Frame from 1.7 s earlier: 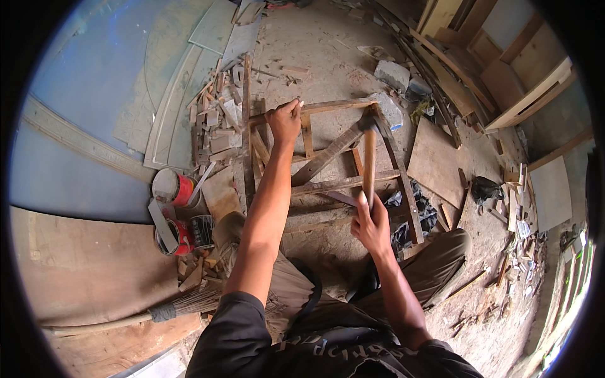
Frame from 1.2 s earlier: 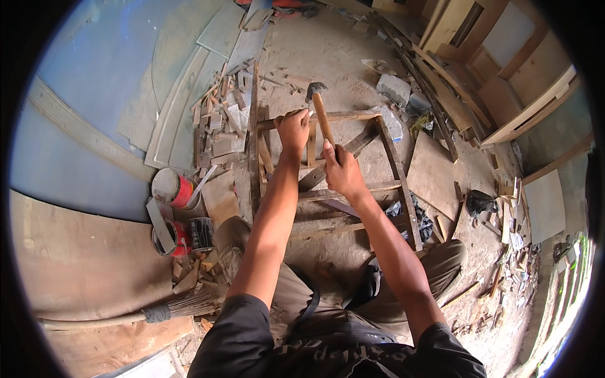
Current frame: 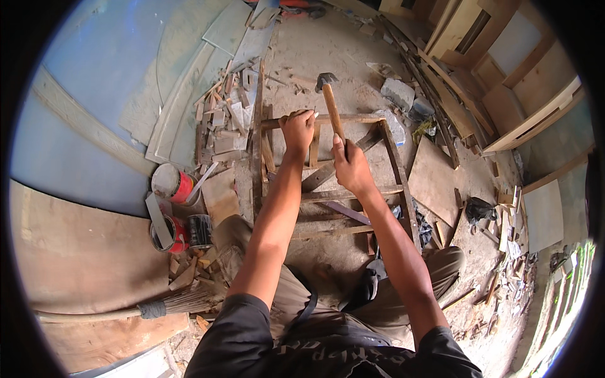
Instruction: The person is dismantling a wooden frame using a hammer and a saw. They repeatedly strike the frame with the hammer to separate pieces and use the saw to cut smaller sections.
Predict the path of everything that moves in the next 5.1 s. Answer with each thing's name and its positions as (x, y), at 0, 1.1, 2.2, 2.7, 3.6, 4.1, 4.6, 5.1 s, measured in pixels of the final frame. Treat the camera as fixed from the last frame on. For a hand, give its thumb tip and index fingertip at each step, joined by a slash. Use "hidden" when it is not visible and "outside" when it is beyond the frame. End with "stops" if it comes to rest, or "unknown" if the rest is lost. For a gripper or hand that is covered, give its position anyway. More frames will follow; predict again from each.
claw hammer with wooden handle: (332, 109) (330, 110) (331, 117) (338, 101) (343, 102) (332, 108) (330, 115) (339, 111)
left hand: (313, 114)/(313, 112) (316, 114)/(314, 112) (318, 115)/(317, 114) (316, 115)/(316, 113) (300, 111)/(294, 116) stops
right hand: (335, 137)/(337, 153) (338, 129)/(338, 150) (342, 133)/(343, 155) (341, 131)/(344, 152) (344, 133)/(342, 158) (337, 135)/(339, 158) (340, 134)/(339, 162) (347, 132)/(348, 152)

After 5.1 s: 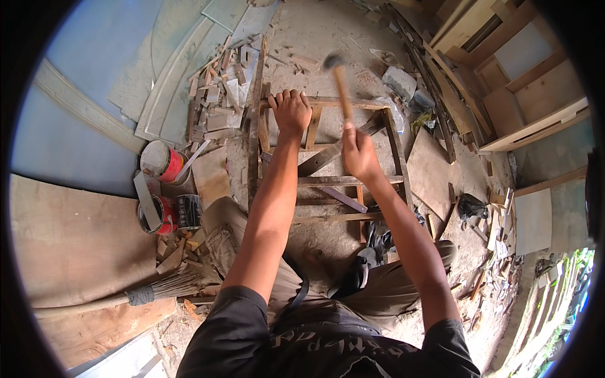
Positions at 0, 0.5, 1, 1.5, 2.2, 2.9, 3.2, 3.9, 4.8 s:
claw hammer with wooden handle: (344, 94) (334, 106) (336, 90) (333, 107) (362, 108) (346, 114) (357, 91) (349, 121) (342, 115)
right hand: (351, 117)/(350, 138) (346, 123)/(345, 151) (352, 115)/(351, 141) (351, 120)/(349, 150) (370, 129)/(367, 156) (356, 131)/(359, 155) (365, 119)/(359, 145) (360, 135)/(358, 162) (356, 137)/(356, 158)

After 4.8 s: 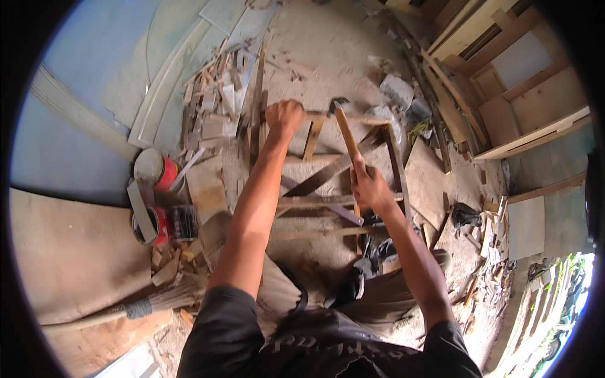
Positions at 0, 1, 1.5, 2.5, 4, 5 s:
claw hammer with wooden handle: (345, 132) (345, 135) (385, 211) (411, 187) (390, 134) (392, 130)
wooden chair-like frame: (326, 174) (321, 173) (328, 177) (337, 195) (335, 167) (331, 152)
left hand: (298, 107)/(294, 112) (293, 105)/(289, 109) (299, 118)/(297, 104) (257, 187)/(246, 188) (251, 124)/(248, 144) (255, 131)/(246, 144)
right hand: (360, 156)/(358, 176) (358, 156)/(355, 184) (363, 244)/(361, 253) (405, 213)/(404, 215) (390, 157)/(394, 160) (393, 156)/(397, 156)

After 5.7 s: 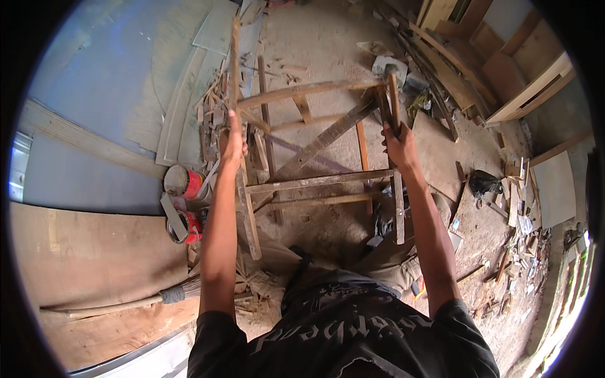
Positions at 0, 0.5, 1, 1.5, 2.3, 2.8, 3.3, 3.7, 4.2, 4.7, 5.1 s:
claw hammer with wooden handle: (394, 99) (428, 146) (418, 160) (418, 172) (447, 194) (443, 199) (439, 203) stops
wooden chair-like frame: (317, 146) (308, 96) (308, 115) (319, 118) (319, 118) (319, 118) (346, 124) (359, 120) (353, 119) (335, 118) (329, 115)
wooden slat with notched end: (461, 197) (461, 197) (461, 197) (461, 197) (461, 197) (461, 197) (461, 197) (465, 196) (473, 186) (487, 162) (456, 165)
left hand: (231, 113)/(245, 133) (224, 136)/(245, 135) (233, 164)/(238, 157) (348, 140)/(347, 136) (366, 138)/(352, 141) (360, 137)/(345, 140) (395, 129)/(376, 109) (408, 144)/(394, 117) (407, 143)/(393, 124) (410, 143)/(399, 122) (415, 141)/(412, 128)
right hand: (387, 124)/(388, 127) (416, 144)/(405, 145) (398, 163)/(390, 165) (403, 177)/(398, 189) (445, 196)/(446, 201) (430, 191)/(433, 188) (416, 162)/(417, 168) (455, 203)/(460, 206) (464, 202)/(462, 205) (474, 185)/(461, 179) (451, 195)/(425, 191)

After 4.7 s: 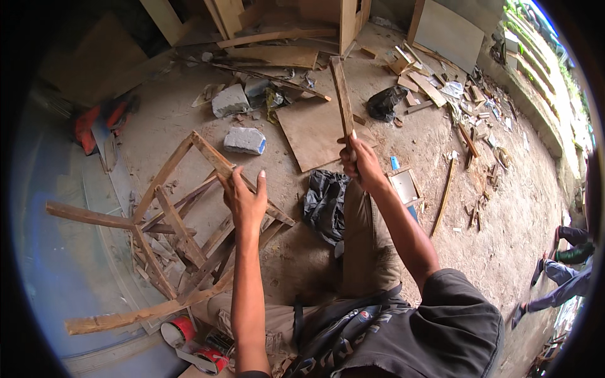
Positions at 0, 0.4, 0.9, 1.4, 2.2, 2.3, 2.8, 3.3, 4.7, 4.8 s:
wooden chair-like frame: (194, 222) (186, 228) (185, 233) (186, 228) (189, 217) (189, 219) (186, 220) (187, 226) (192, 213) (197, 209)
wooden slat with notched end: (343, 106) (308, 154) (266, 209) (266, 202) (272, 231) (271, 235) (281, 221) (310, 212) (267, 198) (273, 196)
left hand: (261, 175)/(240, 167) (256, 176)/(246, 165) (244, 172)/(247, 165) (240, 172)/(239, 165) (249, 181)/(258, 177) (249, 181)/(259, 180) (242, 177)/(245, 177) (248, 183)/(254, 183) (259, 199)/(263, 194) (264, 197)/(267, 194)
right hand: (355, 135)/(340, 142) (335, 178)/(310, 200) (300, 222)/(288, 242) (292, 225)/(291, 229) (258, 183)/(262, 171) (259, 183)/(264, 175) (259, 214)/(266, 185) (302, 181)/(299, 187) (368, 186)/(367, 175) (367, 183)/(365, 173)

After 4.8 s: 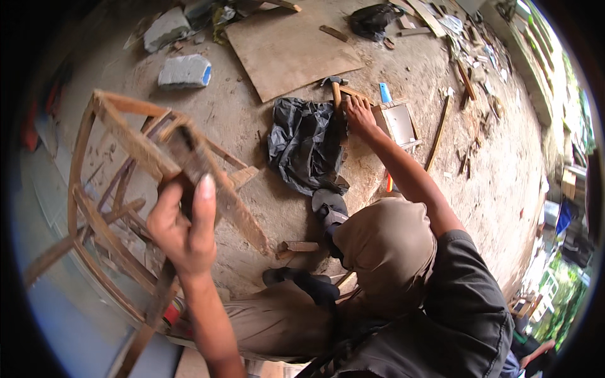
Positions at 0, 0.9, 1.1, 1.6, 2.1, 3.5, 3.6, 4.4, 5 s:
wooden chair-like frame: (128, 194) (191, 307) stops
wooden slat with notched end: (216, 184) (220, 261) (252, 271) (258, 272) (253, 255) (253, 255) (256, 247) (255, 249) (276, 251)
dark wooden slat: hidden (343, 98) (373, 123) (284, 211) (279, 216) (272, 217) (277, 209) (278, 208) (283, 214)
short wooden block: (301, 247) (301, 247) (301, 247) (301, 247) (289, 245) (290, 257) stops
left hand: (203, 181)/(208, 169) (175, 261)/(191, 231) (220, 253)/(233, 241) (245, 257)/(248, 252) (248, 257)/(237, 255) (259, 249)/(263, 246) (259, 248)/(263, 246) (269, 248)/(272, 247) (265, 246)/(268, 240)
right hand: (349, 114)/(347, 102) (359, 98)/(356, 96) (380, 135)/(388, 122) (298, 227)/(299, 211) (301, 247)/(302, 236) (300, 234)/(297, 225) (303, 233)/(300, 222) (301, 222)/(300, 218) (288, 233)/(288, 235)

